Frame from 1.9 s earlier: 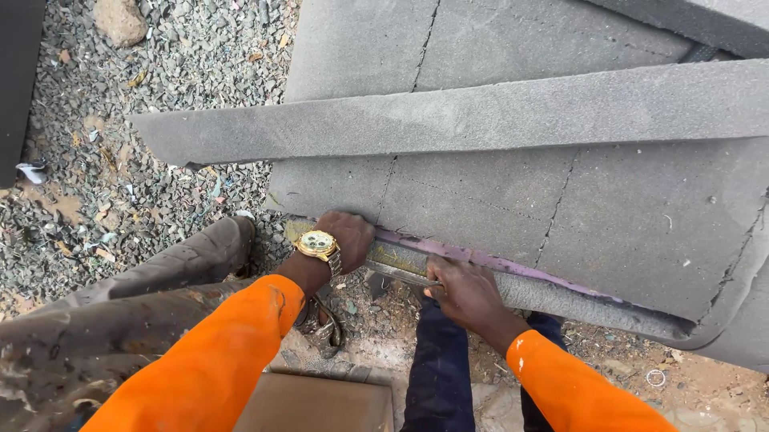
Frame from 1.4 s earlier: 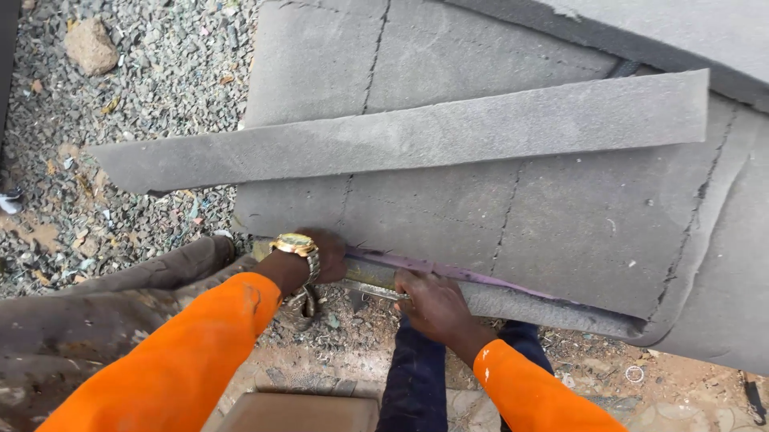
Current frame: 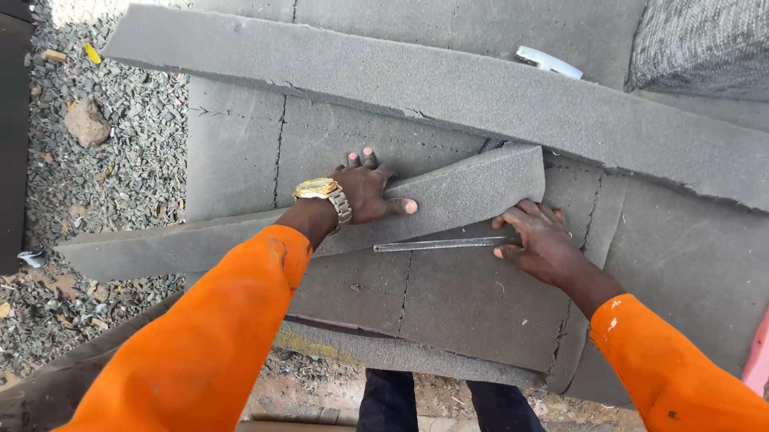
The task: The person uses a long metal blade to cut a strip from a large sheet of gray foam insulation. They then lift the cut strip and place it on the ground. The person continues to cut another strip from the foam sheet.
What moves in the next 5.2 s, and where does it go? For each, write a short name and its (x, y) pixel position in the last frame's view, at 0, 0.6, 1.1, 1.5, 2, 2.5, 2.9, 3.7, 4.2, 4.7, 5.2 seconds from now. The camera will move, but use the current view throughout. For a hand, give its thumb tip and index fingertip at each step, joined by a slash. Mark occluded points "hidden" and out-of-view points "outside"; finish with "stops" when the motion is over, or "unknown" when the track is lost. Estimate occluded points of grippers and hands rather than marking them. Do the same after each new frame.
shorter gray foam strip: (318, 226) (315, 222) (323, 221) (312, 219) (297, 220) (283, 222) (277, 223) (277, 223) (295, 230) (156, 74) (218, 9)
longer gray foam strip: (463, 96) (463, 96) (463, 96) (463, 96) (463, 96) (463, 96) (463, 96) (474, 179) (521, 71) (639, 72) (608, 67)
left hand: (417, 202)/(392, 174) (427, 198)/(390, 162) (422, 197)/(391, 174) (424, 197)/(391, 173) (419, 200)/(390, 176) (414, 193)/(388, 161) (353, 106)/(354, 83) (312, 208)/(316, 150) (293, 285)/(295, 197) (135, 111)/(141, 43) (228, 34)/outside
right hand: (498, 253)/(498, 231) (499, 247)/(497, 230) (499, 244)/(499, 234) (492, 228)/(488, 226) (494, 228)/(501, 233) (485, 244)/(491, 253) (380, 69)/outside (412, 173)/(381, 146) (445, 91)/outside (517, 42)/outside (451, 212)/(461, 153)

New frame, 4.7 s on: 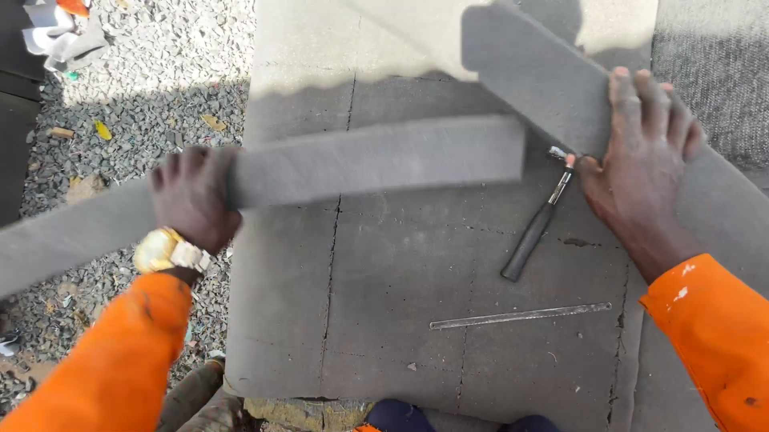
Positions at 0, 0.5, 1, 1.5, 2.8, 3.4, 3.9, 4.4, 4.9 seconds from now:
shorter gray foam strip: (240, 180) (308, 127) (376, 116) (376, 116) (346, 355) outside outside outside outside
longer gray foam strip: (655, 168) (661, 211) stops
left hand: (218, 214)/(232, 155) (318, 149)/(352, 107) (328, 243)/(304, 177) (321, 325)/(305, 238) (85, 268)/(52, 295) (161, 421)/outside (203, 416)/(186, 419) outside/(325, 396) outside/(383, 412)
right hand: (583, 163)/(621, 74) (521, 294)/(528, 243) (487, 292)/(481, 263) (482, 326)/(474, 304) (524, 422)/(497, 351) outside/(516, 422) outside/(543, 424) outside/(554, 423) outside

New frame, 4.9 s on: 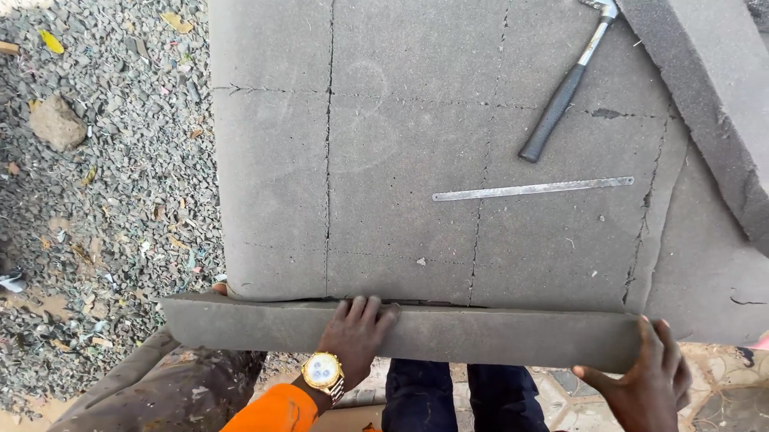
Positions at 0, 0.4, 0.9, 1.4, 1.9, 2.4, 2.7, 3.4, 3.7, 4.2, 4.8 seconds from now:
metal hacksaw blade: (533, 188) (533, 188) (533, 188) (533, 188) (533, 188) (533, 188) (533, 188) (533, 188) (533, 188) (533, 188) (509, 215)
shorter gray foam strip: (408, 332) (370, 333) (393, 333) (389, 329) (392, 328) (397, 328) (392, 326) (402, 334) (396, 331) (429, 285) (356, 109)
left hand: (360, 346)/(392, 308) (329, 346)/(356, 307) (362, 338)/(383, 305) (482, 340)/(499, 313) (490, 332)/(502, 307) (513, 324)/(518, 316) (516, 318)/(517, 314) (506, 366)/(537, 323) (517, 337)/(530, 315) (494, 323)/(527, 263) (446, 170)/(513, 129)
right hand: (574, 370)/(644, 318) (596, 343)/(598, 341) (615, 338)/(614, 346) (588, 337)/(623, 360) (580, 327)/(603, 349) (590, 329)/(619, 350) (580, 324)/(594, 328) (601, 343)/(602, 346) (596, 336)/(594, 329) (662, 306)/(638, 293) (559, 230)/(549, 205)

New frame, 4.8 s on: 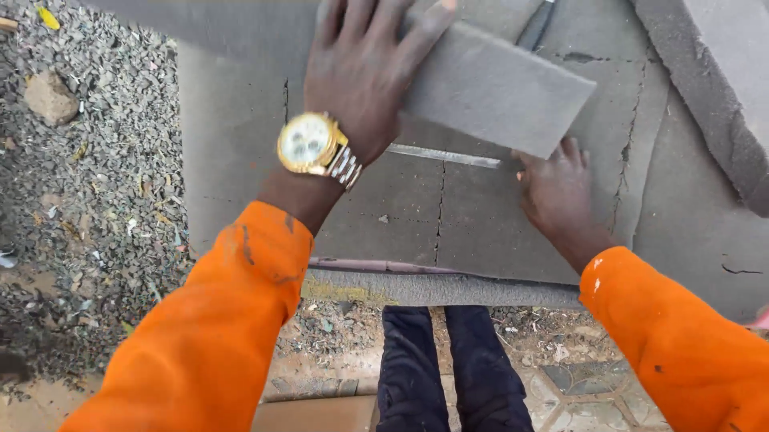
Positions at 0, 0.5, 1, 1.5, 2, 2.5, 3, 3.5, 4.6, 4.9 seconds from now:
metal hacksaw blade: (475, 161) (471, 216) (369, 284) (384, 304) (338, 265) (305, 259) (299, 257) (258, 255) (271, 259) (258, 262)
shorter gray foam strip: (300, 30) (263, 63) stops
left hand: (379, 74)/(441, 10) (254, 193)/(198, 155) (264, 276)/(275, 279) (274, 283)/(245, 274) (244, 267)/(225, 279) (260, 272)/(251, 278) (222, 264)/(214, 260) (227, 269)/(217, 268) (222, 275)/(220, 279) (225, 277)/(229, 283)
right hand: (528, 177)/(517, 150) (519, 243)/(533, 251) (407, 302)/(419, 302) (426, 323)/(434, 329) (389, 278)/(384, 274) (343, 265)/(348, 265) (352, 270)/(350, 267) (305, 267)/(310, 268) (317, 271)/(318, 269) (301, 267)/(307, 268)

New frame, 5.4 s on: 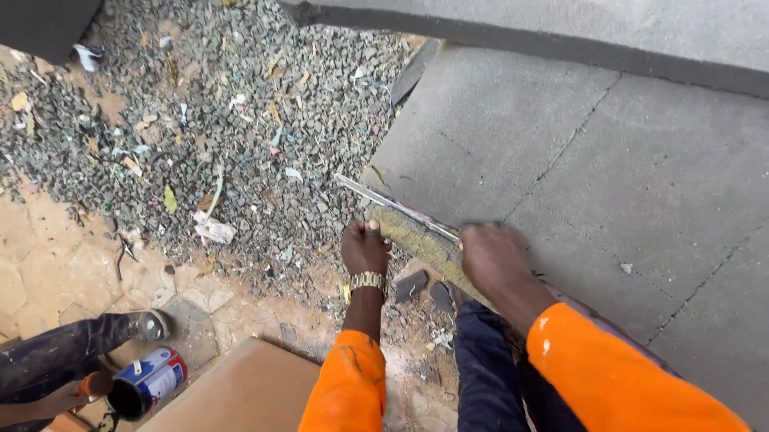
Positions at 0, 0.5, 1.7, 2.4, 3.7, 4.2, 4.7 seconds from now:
metal hacksaw blade: (408, 212) (414, 218) (413, 237) (473, 277) (513, 267) (466, 246) (521, 277)
yellowish foam offcut: (395, 228) (395, 228) (395, 228) (409, 234) (288, 219) stops
left hand: (372, 222)/(376, 230) (371, 223)/(375, 230) (367, 226)/(372, 235) (388, 232)/(373, 232) (465, 274)/(443, 267) (465, 280)/(430, 270) (438, 258)/(411, 250)
right hand: (471, 251)/(470, 260) (487, 256)/(476, 258) (490, 279)/(476, 272) (559, 320)/(538, 307) (575, 299)/(571, 312) (527, 287)/(523, 280) (586, 319)/(582, 320)

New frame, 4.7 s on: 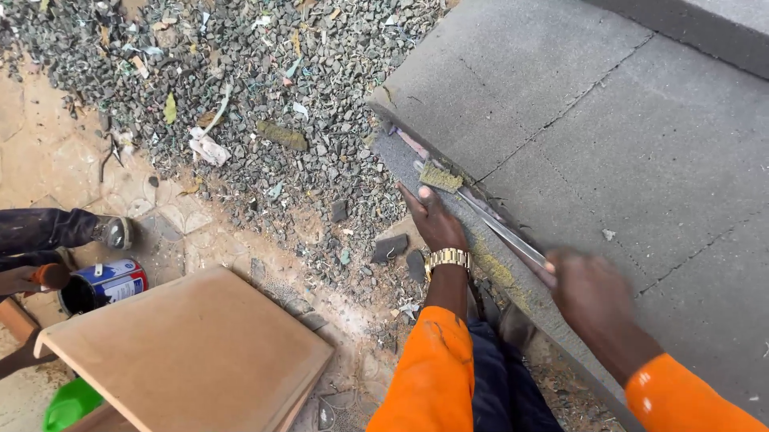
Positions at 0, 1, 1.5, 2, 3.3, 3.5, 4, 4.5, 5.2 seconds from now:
metal hacksaw blade: (499, 228) (421, 174) (423, 186) (467, 228) (555, 386) (557, 301) (471, 198) (518, 249) (462, 221)
left hand: (422, 189)/(397, 185) (422, 194)/(392, 184) (421, 198)/(395, 190) (431, 206)/(419, 204) (460, 239)/(426, 226) (455, 228)/(421, 218) (449, 218)/(430, 220) (450, 218)/(429, 217) (449, 216)/(420, 213)
right hand: (552, 277)/(548, 279) (493, 227)/(489, 232) (516, 240)/(499, 238) (554, 272)/(530, 256) outside/(640, 421) (629, 367)/(625, 386) (529, 262)/(527, 265) (581, 310)/(570, 304) (549, 271)/(532, 276)

